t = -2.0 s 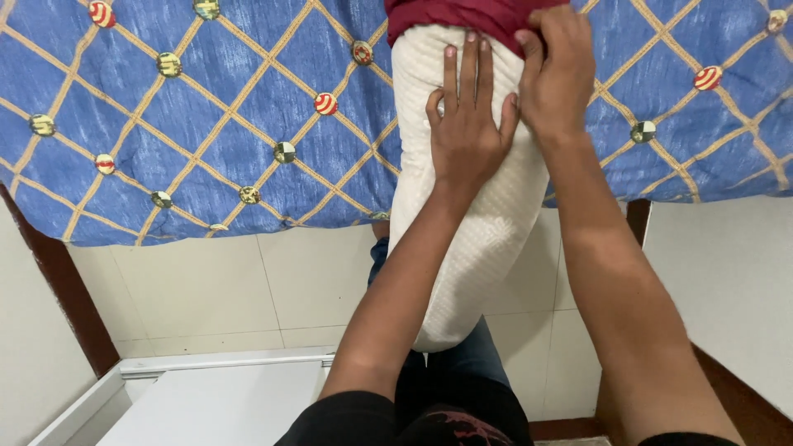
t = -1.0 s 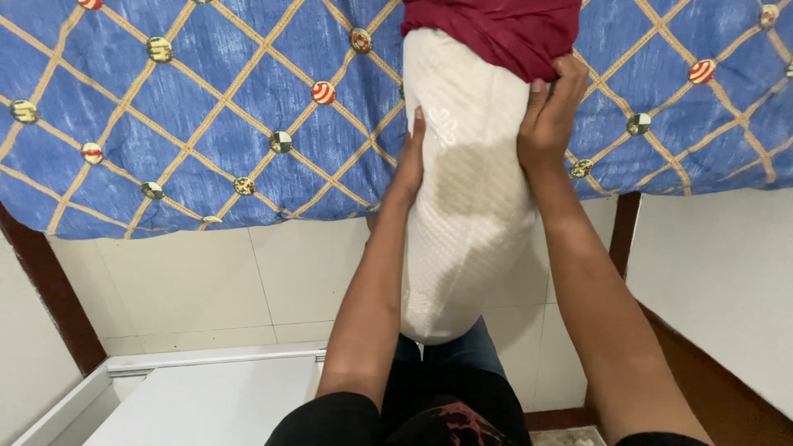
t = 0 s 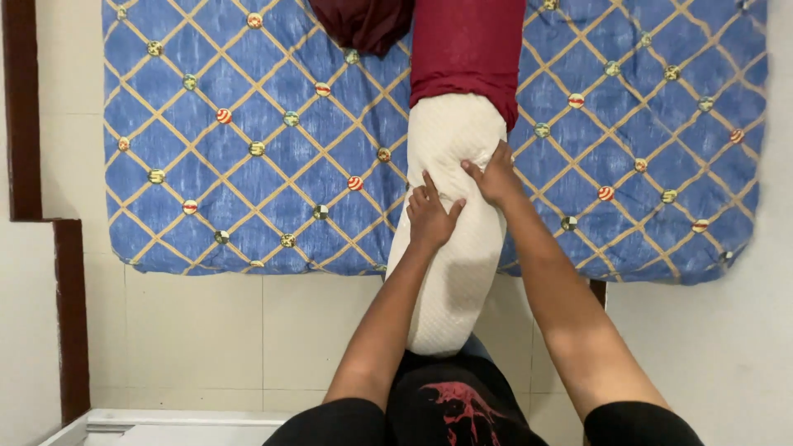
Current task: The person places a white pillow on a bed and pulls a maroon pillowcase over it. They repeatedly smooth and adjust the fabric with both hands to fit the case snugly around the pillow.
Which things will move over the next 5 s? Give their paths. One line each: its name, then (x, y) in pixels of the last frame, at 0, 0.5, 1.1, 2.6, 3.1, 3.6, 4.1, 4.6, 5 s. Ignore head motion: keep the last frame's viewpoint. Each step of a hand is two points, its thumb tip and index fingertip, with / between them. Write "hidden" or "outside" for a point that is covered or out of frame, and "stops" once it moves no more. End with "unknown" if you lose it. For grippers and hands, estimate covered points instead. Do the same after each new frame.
white bolster pillow: (456, 223) (449, 213) (451, 212) (460, 211) (460, 204) (461, 215) (457, 234) (456, 226) (464, 199)
maroon pillowcase: (466, 50) (458, 61) (458, 55) (473, 71) (466, 76) (472, 81) (469, 99) (474, 91) (494, 59)
left hand: (464, 200)/(425, 174) (452, 175)/(438, 135) (448, 187)/(437, 147) (435, 152)/(421, 157) (467, 181)/(444, 167) (504, 180)/(482, 145) (487, 193)/(472, 158) (422, 191)/(419, 198) (433, 201)/(427, 195)
right hand: (463, 161)/(499, 140) (456, 161)/(490, 138) (450, 89)/(455, 78) (457, 130)/(474, 119) (505, 133)/(511, 122) (492, 113)/(499, 103) (475, 160)/(476, 162) (467, 154)/(498, 141) (519, 122)/(525, 116)

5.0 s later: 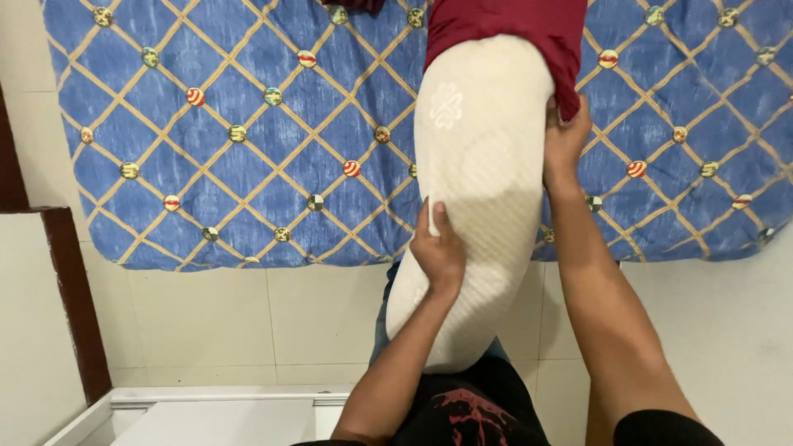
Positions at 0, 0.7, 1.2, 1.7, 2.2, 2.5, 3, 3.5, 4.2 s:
white bolster pillow: (477, 198) (475, 207) (466, 220) (474, 212) (486, 208) (490, 212) (478, 218) (481, 218) (501, 212)
maroon pillowcase: (514, 22) (505, 43) (503, 64) (516, 57) (515, 44) (530, 52) (523, 68) (518, 63) (547, 63)
left hand: (441, 205)/(433, 195) (526, 145)/(512, 104) (510, 151)/(497, 119) (435, 130)/(412, 135) (477, 159)/(450, 140) (532, 180)/(512, 144) (519, 172)/(502, 136) (444, 152)/(431, 165) (502, 173)/(467, 161)
right hand: (544, 102)/(551, 94) (549, 90)/(549, 85) (512, 147)/(518, 151) (513, 135)/(540, 135) (552, 138)/(549, 141) (572, 103)/(577, 84) (541, 156)/(541, 164) (544, 120)/(554, 120) (596, 130)/(595, 123)

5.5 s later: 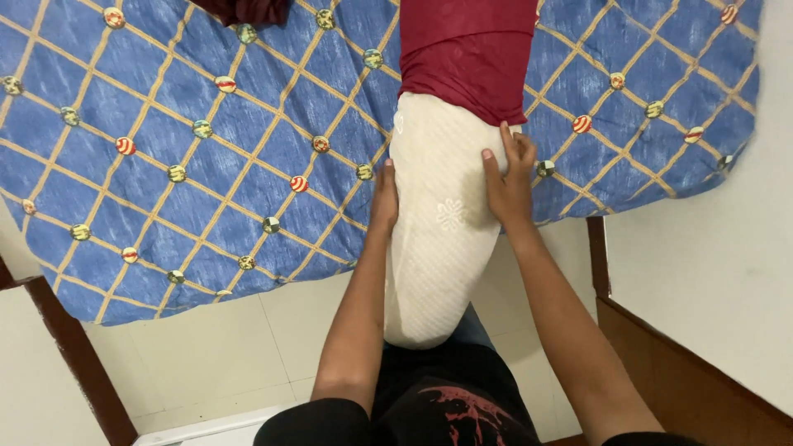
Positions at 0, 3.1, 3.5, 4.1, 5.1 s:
white bolster pillow: (444, 213) (446, 260) (465, 246) (489, 231) (485, 243)
maroon pillowcase: (467, 55) (494, 29) (494, 29) outside (527, 3)
right hand: (485, 152)/(504, 123) (435, 259)/(477, 220) (454, 256)/(505, 213) (472, 248)/(513, 206) (485, 252)/(523, 207)

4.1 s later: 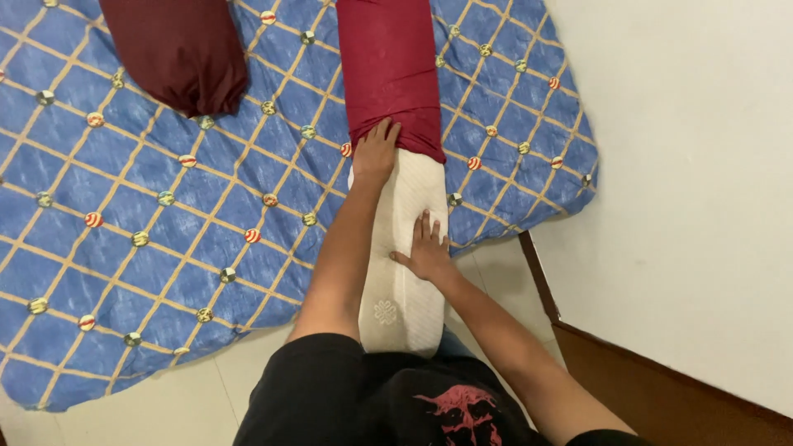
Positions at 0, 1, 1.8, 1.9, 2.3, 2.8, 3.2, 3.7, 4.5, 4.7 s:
white bolster pillow: (404, 242) (402, 252) (423, 257) (428, 257) (413, 266) (408, 269) (408, 266) (414, 260) (420, 257) (421, 257)
maroon pillowcase: (390, 74) (384, 79) (415, 84) (423, 81) (393, 87) (380, 98) (383, 96) (392, 88) (403, 79) (405, 82)
left hand: (386, 143)/(395, 124) (351, 194)/(340, 162) (390, 180)/(392, 170) (399, 173)/(401, 165) (388, 178)/(389, 176) (380, 198)/(381, 192) (350, 204)/(349, 185) (364, 182)/(361, 170) (379, 184)/(372, 174) (380, 190)/(373, 180)
right hand: (389, 253)/(418, 219) (398, 254)/(425, 218) (436, 246)/(462, 210) (446, 242)/(462, 220) (442, 250)/(442, 231) (428, 237)/(426, 193) (383, 221)/(388, 179) (405, 212)/(414, 169) (419, 210)/(413, 166) (394, 229)/(386, 183)

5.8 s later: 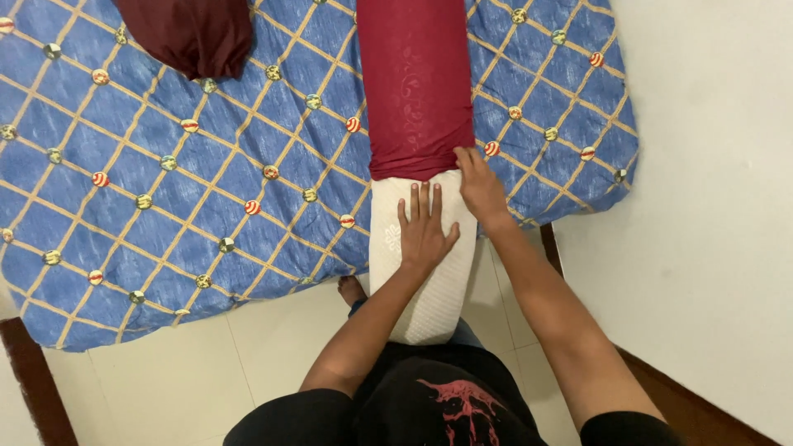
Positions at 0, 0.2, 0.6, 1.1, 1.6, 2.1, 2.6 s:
white bolster pillow: (421, 254) (420, 257) (408, 257) (391, 270) (363, 274) (325, 279) (306, 281)
maroon pillowcase: (416, 89) (414, 93) (396, 100) (370, 114) (340, 118) (294, 118) (274, 119)
left hand: (455, 224)/(437, 187) (447, 227)/(430, 187) (446, 230)/(427, 193) (393, 217)/(368, 199) (361, 238)/(342, 228) (334, 238)/(302, 211) (328, 249)/(289, 205)
right hand: (456, 168)/(456, 156) (463, 172)/(461, 154) (429, 176)/(430, 171) (413, 199)/(394, 190) (362, 192)/(356, 180) (290, 199)/(287, 191) (315, 180)/(302, 167)

